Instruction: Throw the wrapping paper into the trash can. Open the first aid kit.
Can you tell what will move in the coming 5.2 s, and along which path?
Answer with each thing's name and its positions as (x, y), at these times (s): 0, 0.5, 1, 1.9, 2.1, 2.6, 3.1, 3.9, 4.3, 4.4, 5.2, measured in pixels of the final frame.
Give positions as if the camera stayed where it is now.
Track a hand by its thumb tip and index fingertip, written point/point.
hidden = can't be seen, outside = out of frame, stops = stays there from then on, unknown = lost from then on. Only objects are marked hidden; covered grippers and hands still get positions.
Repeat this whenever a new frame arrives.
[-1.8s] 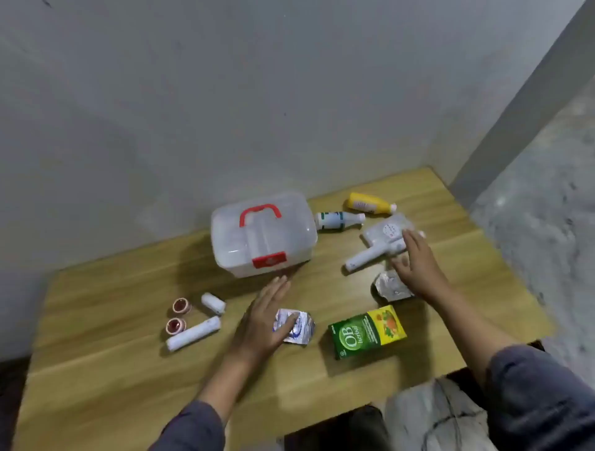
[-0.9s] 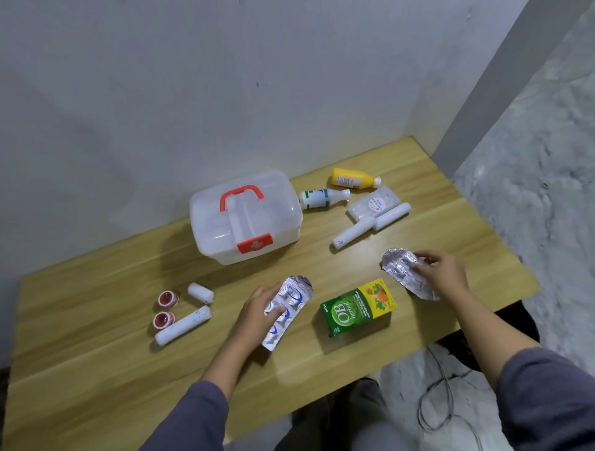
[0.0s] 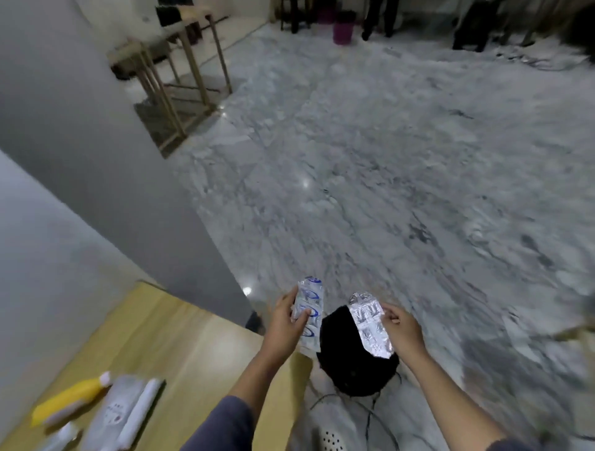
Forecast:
blue and white printed wrapper: (310, 312) (350, 316) hidden hidden hidden hidden hidden hidden hidden hidden hidden
left hand: (311, 310)/(303, 287) (349, 313)/(344, 298) (350, 306)/(335, 289) outside outside outside outside outside outside outside outside
right hand: (386, 320)/(379, 306) (389, 324)/(384, 315) (383, 318)/(391, 308) (58, 442)/(62, 391) outside outside outside outside outside outside outside

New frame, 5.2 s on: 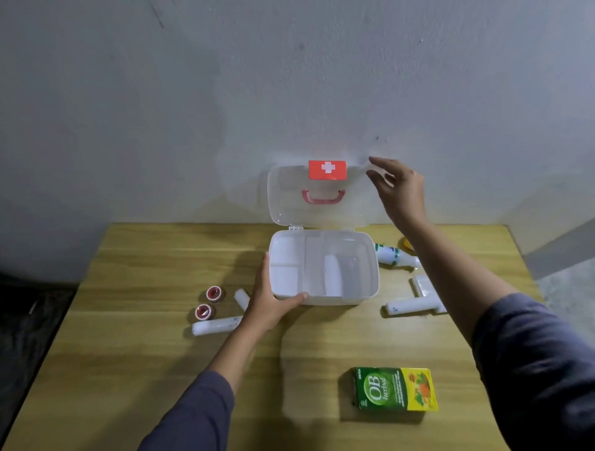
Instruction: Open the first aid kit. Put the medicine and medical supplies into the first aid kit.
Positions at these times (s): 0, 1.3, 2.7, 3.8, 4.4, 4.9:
green and yellow medicine box: (394, 390) (355, 256) (336, 269) (330, 272) stops
flat clear gauze packet: (423, 285) (423, 285) (423, 285) (423, 285) (430, 277) (407, 251)
right hand: (369, 173)/(369, 161) (335, 271)/(351, 232) (334, 281)/(339, 240) (437, 277)/(440, 259) (429, 294)/(429, 262) (401, 267)/(412, 235)

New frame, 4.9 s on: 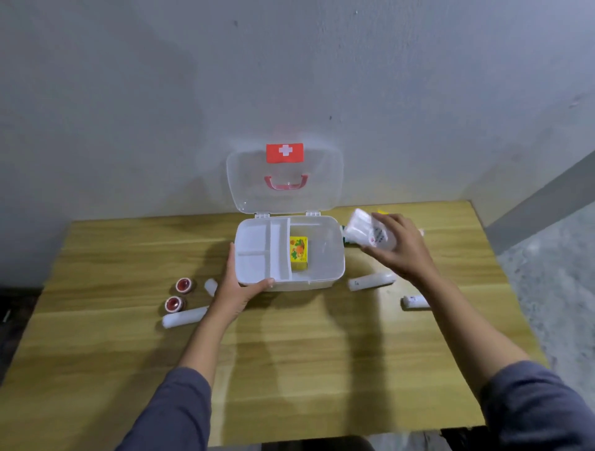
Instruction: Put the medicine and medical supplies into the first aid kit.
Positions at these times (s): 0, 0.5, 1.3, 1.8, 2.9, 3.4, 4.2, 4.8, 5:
flat clear gauze packet: (369, 232) (298, 247) (299, 244) (299, 244) (302, 238) stops
white bottle with green label: (347, 236) (347, 236) (347, 236) (347, 236) (370, 257) (305, 263) (299, 267) (304, 259) (304, 259)
yellow bottle with white cap: (383, 214) (383, 214) (383, 214) (383, 214) (383, 214) (383, 214) (383, 214) (388, 226) (383, 231)
left hand: (278, 283)/(235, 243) (274, 282)/(243, 239) (274, 280)/(244, 238) (274, 280)/(244, 240) (275, 281)/(239, 241) (271, 281)/(235, 242) (276, 281)/(248, 240) (277, 280)/(238, 249) (280, 279)/(240, 248)
right hand: (365, 248)/(375, 215) (290, 262)/(291, 231) (292, 244)/(308, 235) (300, 258)/(308, 228) (365, 263)/(375, 252) (309, 272)/(318, 257) (297, 265)/(295, 248) (387, 235)/(396, 220) (384, 239)/(391, 226)

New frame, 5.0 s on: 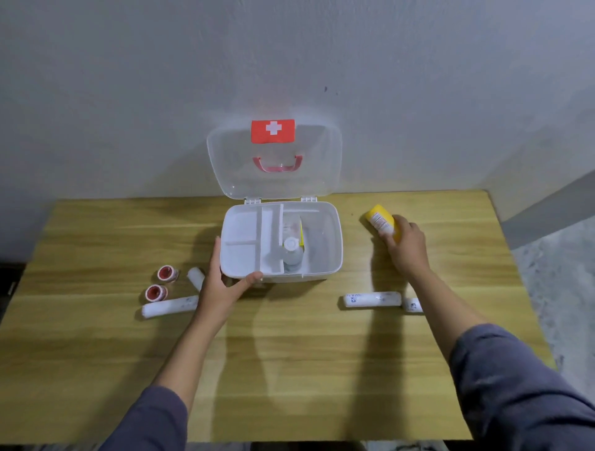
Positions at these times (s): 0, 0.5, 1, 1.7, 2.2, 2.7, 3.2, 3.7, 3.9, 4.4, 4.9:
yellow bottle with white cap: (384, 222) (334, 239) (311, 258) stops
long white bandage roll: (373, 299) (373, 299) (373, 299) (373, 299) (373, 299) (363, 271) (378, 238) (309, 209) (312, 212) (326, 220) (308, 232)
long white bandage roll: (416, 305) (416, 305) (416, 305) (431, 314) (367, 311) (351, 278) (387, 234) (319, 217) (322, 222) (333, 232) (329, 236)
left hand: (263, 274)/(224, 237) (265, 274)/(222, 236) (263, 272)/(224, 234) (265, 272)/(233, 230) (261, 275)/(224, 229) (262, 271)/(224, 229) (263, 271)/(221, 229) (263, 273)/(221, 234) (263, 273)/(223, 234) (263, 274)/(222, 233) (250, 268)/(219, 236)
right hand: (385, 231)/(394, 217) (329, 250)/(338, 224) (307, 263)/(312, 245) (416, 326)/(427, 310) (367, 313)/(369, 305) (358, 286)/(352, 267) (365, 238)/(380, 221) (305, 222)/(307, 197) (308, 231)/(309, 210) (313, 237)/(319, 212) (336, 233)/(336, 216)

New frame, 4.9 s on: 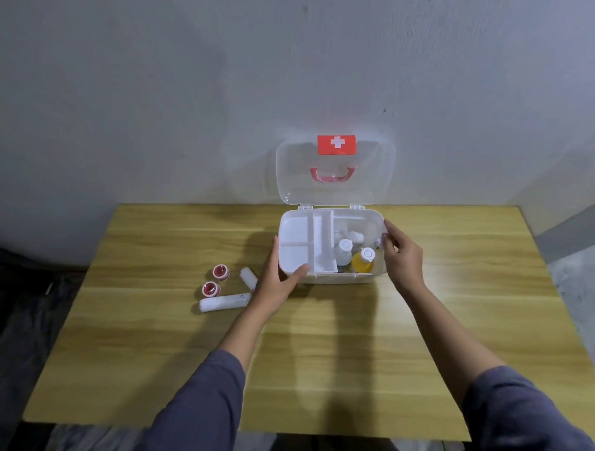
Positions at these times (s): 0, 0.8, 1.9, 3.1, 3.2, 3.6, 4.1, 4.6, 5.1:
pair of red and white tape rolls: (215, 281) (219, 268) (307, 217) (298, 219) stops
short white bandage roll: (249, 278) (249, 278) (249, 278) (260, 270) (259, 274) (246, 270) (304, 247) hidden hidden
left hand: (307, 265)/(275, 236) (232, 272)/(227, 253) (312, 226)/(308, 205) (270, 267)/(248, 258) (266, 274)/(254, 264) (257, 268)/(241, 258) (309, 250)/(299, 227) (335, 225)/(324, 202) (335, 229)/(324, 209)

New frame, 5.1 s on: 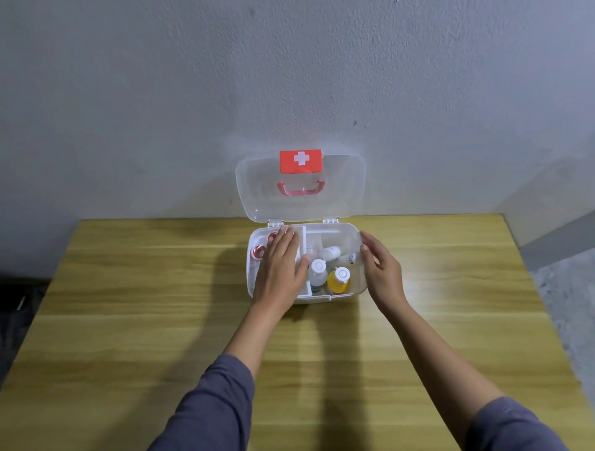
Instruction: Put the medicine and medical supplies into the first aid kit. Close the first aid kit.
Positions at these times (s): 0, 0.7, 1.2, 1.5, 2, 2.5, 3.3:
clear first aid kit with red handle: (307, 261) (305, 263) (309, 258) (309, 259) (311, 258) (311, 258) (320, 232)
left hand: (308, 251)/(297, 228) (292, 298)/(258, 254) (289, 294)/(261, 255) (284, 294)/(260, 254) (285, 292)/(260, 252) (295, 284)/(252, 238) (300, 252)/(261, 215)
right hand: (363, 247)/(358, 231) (299, 168)/(297, 153) (308, 292)/(306, 281) (310, 312)/(305, 294) (312, 297)/(317, 263) (331, 285)/(366, 242) (344, 255)/(375, 213)

